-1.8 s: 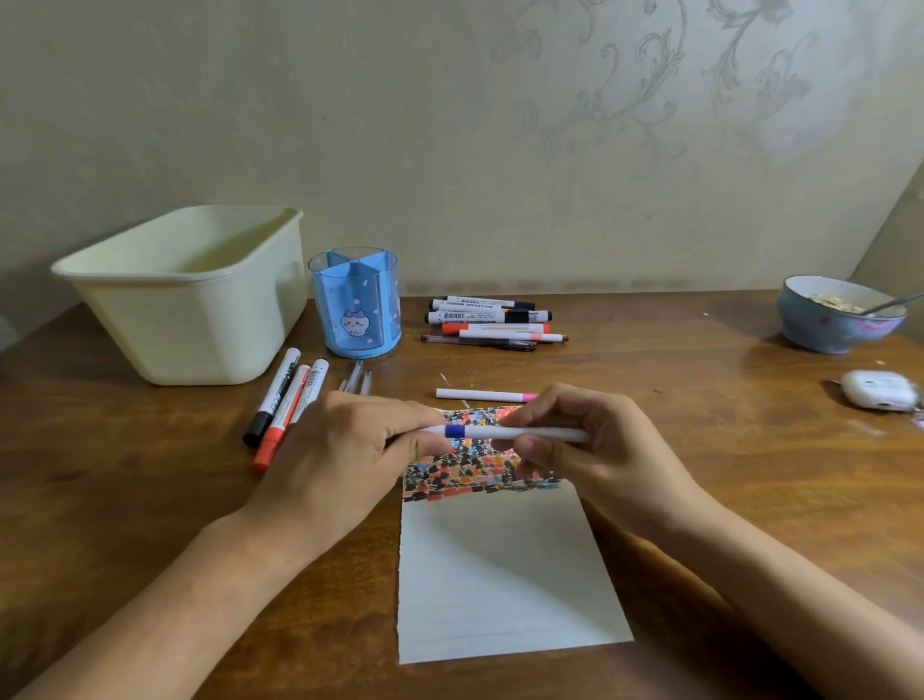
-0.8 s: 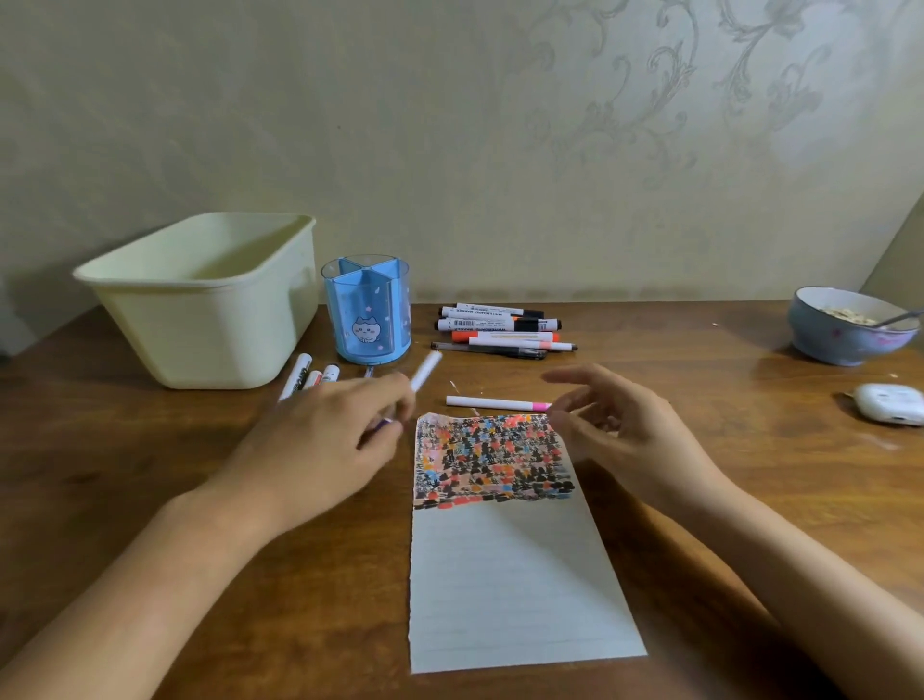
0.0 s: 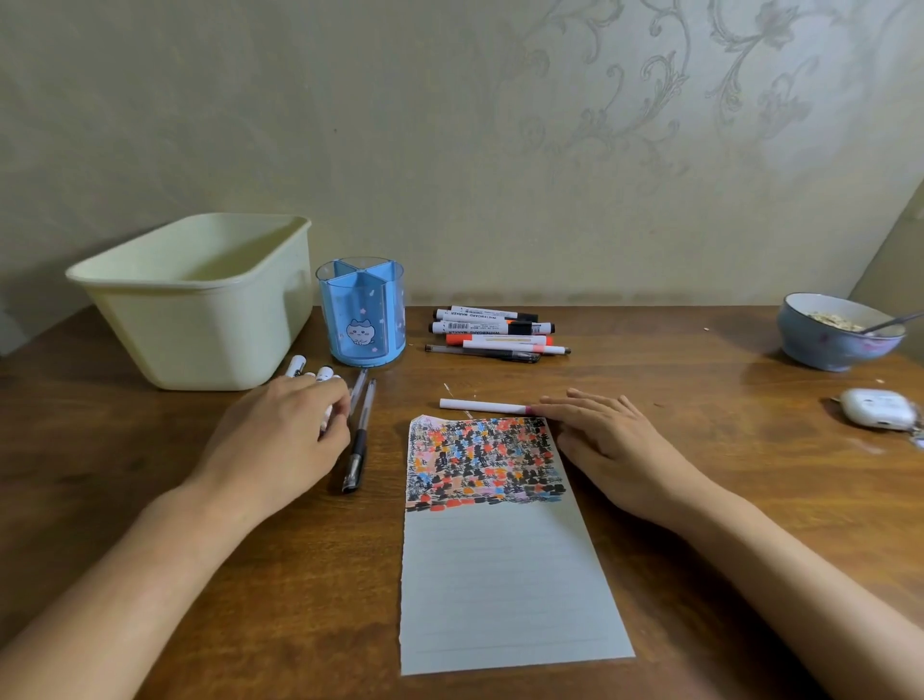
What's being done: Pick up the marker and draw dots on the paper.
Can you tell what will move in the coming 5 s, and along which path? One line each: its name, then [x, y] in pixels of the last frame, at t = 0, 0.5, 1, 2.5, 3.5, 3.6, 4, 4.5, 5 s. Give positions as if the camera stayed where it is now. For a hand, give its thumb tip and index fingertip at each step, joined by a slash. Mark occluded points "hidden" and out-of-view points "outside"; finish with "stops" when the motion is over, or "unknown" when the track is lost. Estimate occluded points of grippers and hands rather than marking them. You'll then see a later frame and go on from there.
white marker with magenta band: [500, 407] [545, 414] [566, 418] [604, 396] [518, 463] stops
left hand: [342, 407]/[343, 420] [477, 542]/[471, 441] [508, 506]/[503, 446] [456, 547]/[462, 433] [507, 550]/[483, 445] [508, 551]/[484, 444] stops
right hand: [561, 425]/[527, 397] [575, 423]/[566, 409] [518, 447]/[525, 438] [561, 411]/[553, 419] [486, 495]/[486, 498] [486, 495]/[486, 498] [487, 500]/[483, 504] stops

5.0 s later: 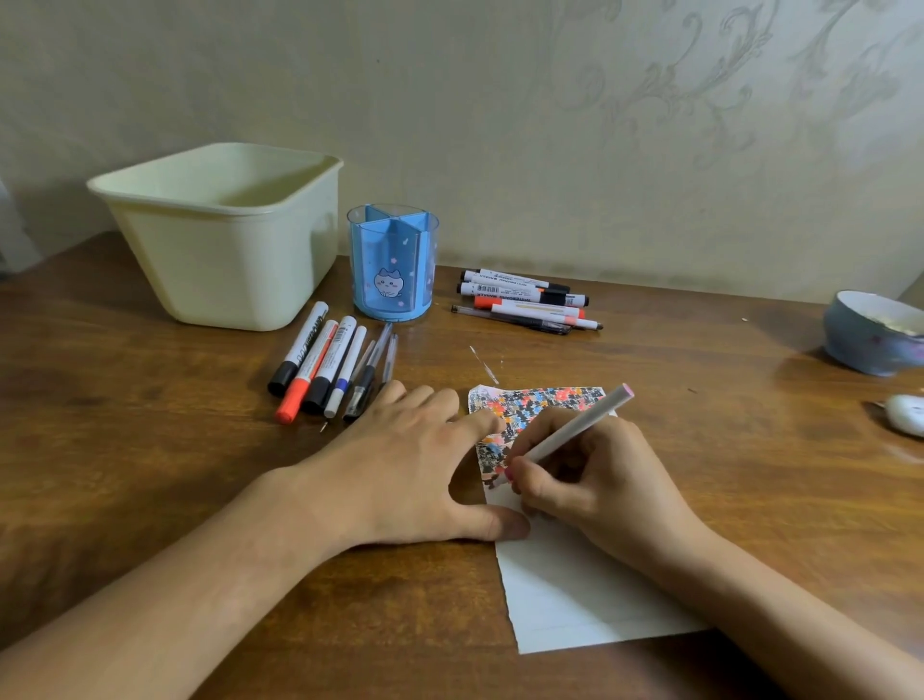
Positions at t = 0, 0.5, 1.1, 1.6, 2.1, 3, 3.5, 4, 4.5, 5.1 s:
white marker with magenta band: [563, 434] [563, 437] [563, 435] [563, 435] [563, 435] [602, 383] [581, 384] [542, 399] [546, 408] [549, 409]
left hand: [535, 527]/[510, 415] [534, 526]/[511, 416] [534, 527]/[508, 415] [534, 526]/[512, 414] [535, 523]/[512, 413] [460, 389]/[499, 318] [476, 397]/[468, 383] [484, 406]/[481, 393] [494, 413]/[487, 413] [521, 427]/[482, 430]
right hand: [515, 469]/[513, 467] [514, 467]/[512, 470] [513, 471]/[514, 470] [512, 467]/[510, 469] [513, 465]/[511, 468] [588, 375]/[588, 388] [603, 371]/[585, 383] [567, 402]/[550, 401] [560, 419]/[542, 407] [561, 399]/[554, 411]

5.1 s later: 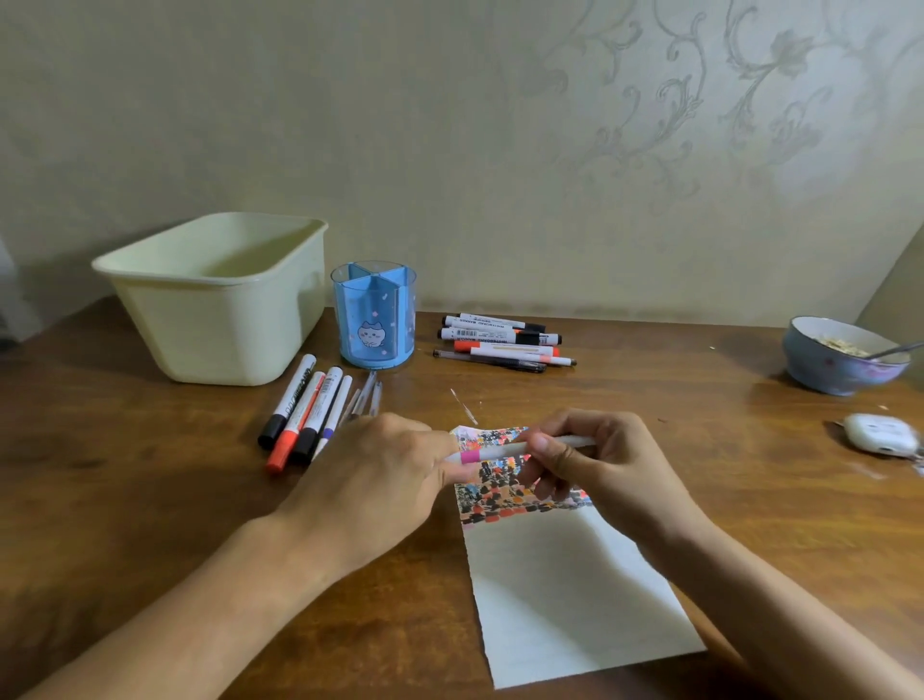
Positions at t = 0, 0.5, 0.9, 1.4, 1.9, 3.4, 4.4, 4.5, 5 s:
white marker with magenta band: [515, 449] [458, 422] [321, 411] [334, 413] stops
white marker with salmon band: [520, 357] [520, 357] [520, 357] [520, 357] [520, 357] [521, 363] [531, 416] [533, 418] [553, 456]
lined paper with colored dots: [553, 540] [553, 540] [549, 541] [526, 540] [519, 530] stops
left hand: [488, 468]/[458, 471] [450, 442]/[482, 404] [333, 398]/[332, 410] [367, 400]/[367, 401] [466, 543]/[459, 440] [456, 541]/[453, 438] [519, 507]/[499, 472] [523, 509]/[495, 485] [502, 481]/[469, 494]
right hand: [528, 438]/[523, 450] [530, 434]/[530, 388] [526, 533]/[516, 429] [497, 509]/[501, 423] [547, 385]/[546, 355] [554, 370]/[554, 359] [501, 451]/[510, 467] [502, 456]/[506, 465] [514, 442]/[504, 473]

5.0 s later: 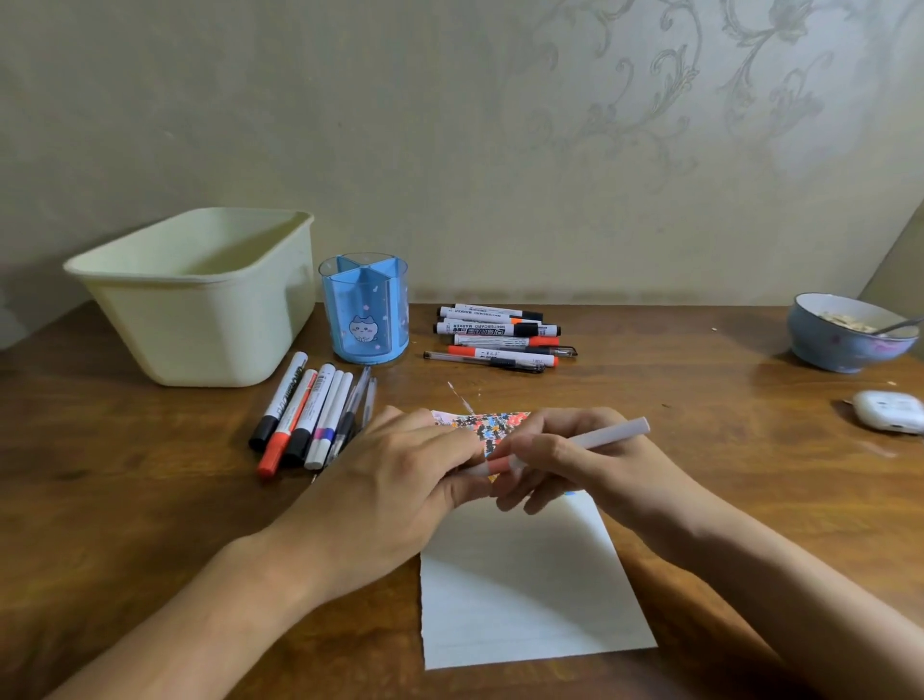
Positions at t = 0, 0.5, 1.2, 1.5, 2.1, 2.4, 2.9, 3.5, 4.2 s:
white marker with salmon band: [556, 449] [625, 407] [576, 421] [538, 452] [518, 464] [517, 466] [517, 467] [518, 467] [527, 459]
left hand: [503, 478]/[470, 493] [417, 417]/[422, 455] [460, 565]/[459, 437] [489, 561]/[479, 442] stops
right hand: [514, 436]/[506, 469] [568, 389]/[550, 425] [527, 446]/[521, 447] [494, 479]/[490, 475] [486, 489]/[479, 496] [484, 490]/[477, 494] [485, 491]/[479, 495] [486, 493]/[478, 497] [494, 483]/[489, 491]

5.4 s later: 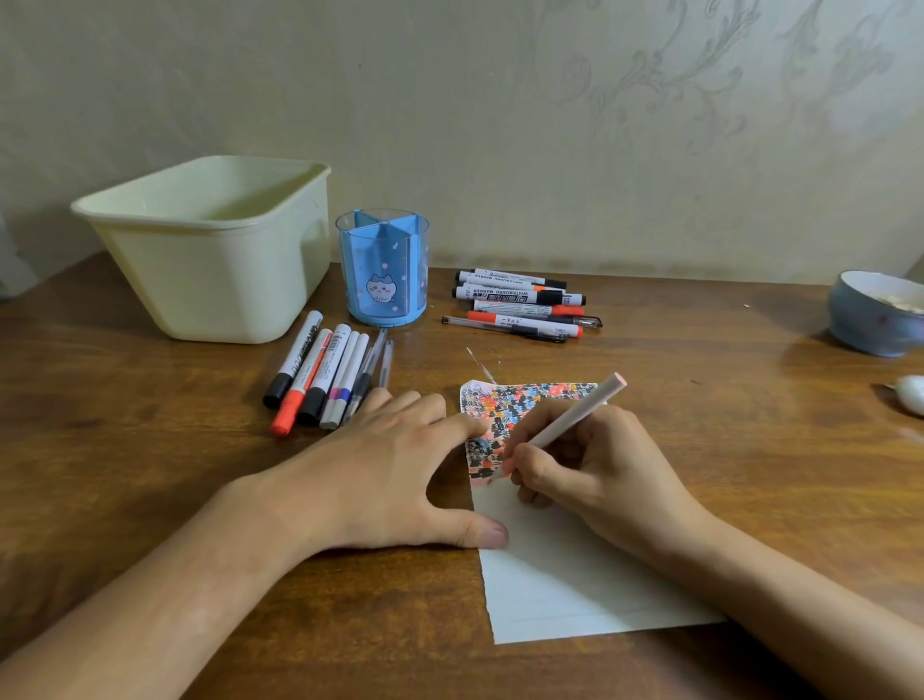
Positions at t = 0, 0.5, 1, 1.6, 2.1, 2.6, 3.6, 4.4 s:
white marker with salmon band: [559, 426] [559, 425] [583, 399] [623, 364] [573, 369] [545, 383] [544, 391] [352, 355]
left hand: [517, 530]/[505, 411] [515, 531]/[503, 412] [515, 533]/[497, 414] [471, 407]/[498, 375] [459, 383]/[443, 372] [472, 402]/[459, 385] [497, 405]/[481, 409] [363, 366]/[363, 380]
right hand: [519, 449]/[513, 458] [518, 448]/[515, 458] [535, 414]/[542, 411] [604, 354]/[598, 369] [589, 355]/[579, 370] [584, 373]/[570, 379] [563, 390]/[559, 394] [581, 382]/[572, 375]

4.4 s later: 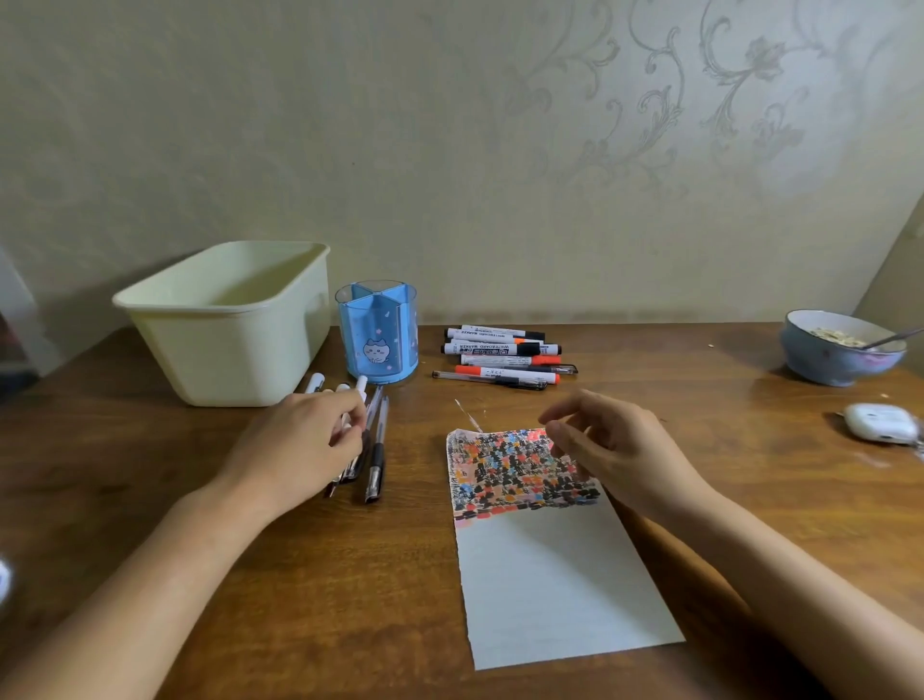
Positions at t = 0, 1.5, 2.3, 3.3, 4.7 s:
black gel pen with clear barrel: [489, 380] [498, 392] [569, 426] [562, 472] [569, 450]
left hand: [361, 422]/[361, 436] [474, 527]/[470, 450] [480, 532]/[471, 451] [493, 487]/[477, 500] [496, 572]/[489, 458]
right hand: [551, 427]/[544, 421] [515, 388]/[521, 383] [540, 442]/[548, 445] [523, 451]/[493, 474] [514, 486]/[510, 491]

